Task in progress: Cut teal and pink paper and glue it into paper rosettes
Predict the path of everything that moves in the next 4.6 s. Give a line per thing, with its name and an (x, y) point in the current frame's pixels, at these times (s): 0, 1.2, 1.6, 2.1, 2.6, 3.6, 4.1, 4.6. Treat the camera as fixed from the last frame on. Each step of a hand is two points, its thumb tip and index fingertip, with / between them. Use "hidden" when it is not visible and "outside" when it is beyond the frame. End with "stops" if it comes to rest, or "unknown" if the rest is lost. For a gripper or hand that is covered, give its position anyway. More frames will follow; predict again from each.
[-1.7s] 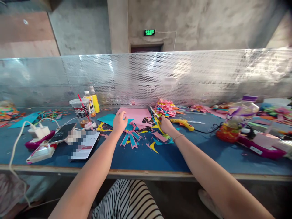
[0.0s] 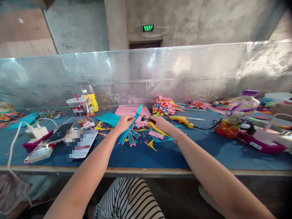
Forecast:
scissors with yellow and red handles: (150, 122) (147, 119) (148, 120) (154, 116) (151, 117) (148, 120) stops
long teal paper strip: (135, 120) (131, 115) (133, 116) (139, 111) (140, 117) (131, 106) (134, 104) (140, 110)
left hand: (136, 118)/(132, 123) (126, 111)/(123, 112) (127, 111)/(123, 113) (114, 119)/(116, 116) (129, 112)/(129, 113) (128, 113)/(127, 115) (131, 114)/(130, 115) (133, 116)/(134, 118)
right hand: (146, 125)/(148, 123) (142, 122)/(146, 120) (144, 125)/(145, 121) (148, 121)/(151, 118) (146, 122)/(149, 119) unknown

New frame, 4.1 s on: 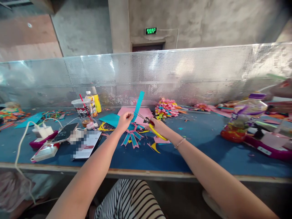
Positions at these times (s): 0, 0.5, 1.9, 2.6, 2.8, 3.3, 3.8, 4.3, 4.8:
scissors with yellow and red handles: (149, 123) (150, 124) (154, 124) (153, 124) (153, 124) (152, 125) (152, 125) (156, 128) (161, 132)
long teal paper strip: (138, 106) (144, 112) (146, 136) stops
small teal paper piece: hidden hidden (136, 123) (135, 121) (134, 121) (134, 121) (132, 119) (132, 120) (141, 125)
left hand: (134, 116)/(133, 117) (136, 118)/(137, 119) (136, 120)/(136, 122) (133, 121)/(134, 118) (132, 121)/(133, 119) (132, 122)/(134, 121) (131, 120)/(131, 117) (130, 120)/(131, 118) (139, 124)/(142, 125)
right hand: (145, 127)/(149, 125) (145, 127)/(149, 126) (153, 125)/(154, 125) (153, 125)/(155, 126) (153, 125)/(155, 125) (150, 128)/(153, 126) (153, 127)/(154, 124) (156, 128)/(158, 125) (144, 125)/(143, 122)

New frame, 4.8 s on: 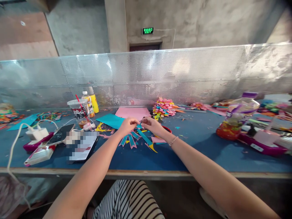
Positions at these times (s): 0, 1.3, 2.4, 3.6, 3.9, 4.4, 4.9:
small teal paper piece: (139, 125) (144, 121) (151, 117) (155, 112) (149, 117) (146, 118) (144, 118)
pink and teal paper rosette: (130, 138) (129, 134) (141, 136) (143, 123) (148, 127) stops
left hand: (136, 124)/(140, 125) (126, 125)/(126, 125) (138, 130)/(141, 117) (139, 121)/(141, 115) (143, 124)/(146, 118) (145, 124)/(143, 115) (145, 122)/(141, 115)
right hand: (141, 124)/(141, 122) (145, 124)/(146, 122) (152, 116)/(150, 115) (152, 114)/(154, 112) (149, 118)/(149, 115) (145, 121)/(145, 118) (147, 117)/(143, 117)

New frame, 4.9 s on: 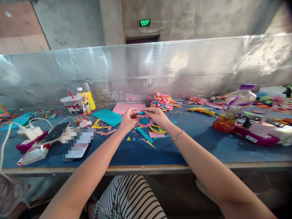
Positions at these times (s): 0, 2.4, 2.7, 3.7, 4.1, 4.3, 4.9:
small teal paper piece: (141, 113) (126, 109) (125, 109) (135, 119) stops
pink and teal paper rosette: (144, 122) (133, 124) (139, 135) stops
yellow hot glue gun: (202, 111) (185, 90) (177, 94) (152, 111) (150, 111) (150, 111) (153, 108)
left hand: (142, 117)/(138, 110) (125, 108)/(124, 108) (125, 109)/(123, 110) (134, 119)/(132, 118) (133, 118)/(132, 118) (133, 117)/(132, 118) (135, 119)/(133, 119)
right hand: (144, 112)/(140, 112) (186, 99)/(190, 96) (172, 103)/(175, 99) (152, 115)/(157, 111) (151, 116)/(155, 112) (152, 116)/(155, 113) (154, 113)/(158, 108)

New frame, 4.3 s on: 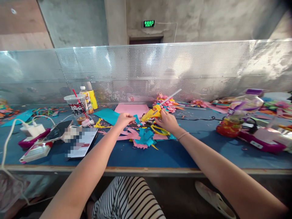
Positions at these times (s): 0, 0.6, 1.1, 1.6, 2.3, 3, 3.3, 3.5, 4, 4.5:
small teal paper piece: (136, 119) (138, 120) (137, 119) (138, 118) (144, 118) (145, 115) stops
yellow hot glue gun: (153, 113) (156, 109) (158, 107) (165, 118) (174, 123) stops
left hand: (136, 118)/(134, 119) (138, 120)/(136, 120) (138, 119)/(135, 119) (137, 117)/(136, 116) (143, 120)/(143, 119) (146, 119)/(142, 115) (144, 117)/(142, 117) stops
right hand: (155, 118)/(158, 114) (158, 115)/(162, 110) (156, 115)/(163, 108) (160, 119)/(163, 111) (147, 120)/(147, 120) (146, 118)/(149, 118) stops

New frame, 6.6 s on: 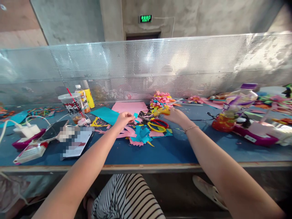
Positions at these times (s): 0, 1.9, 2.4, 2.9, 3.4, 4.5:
small teal paper piece: (136, 116) (135, 112) (141, 112) (146, 111) (146, 112) (141, 113)
pink and teal paper rosette: (139, 134) (139, 134) (139, 134) (139, 134) (139, 134) (132, 119)
left hand: (135, 117)/(133, 117) (135, 114)/(133, 114) (141, 116)/(139, 115) (132, 135)/(134, 125) (133, 134)/(134, 127) (132, 116)/(130, 118)

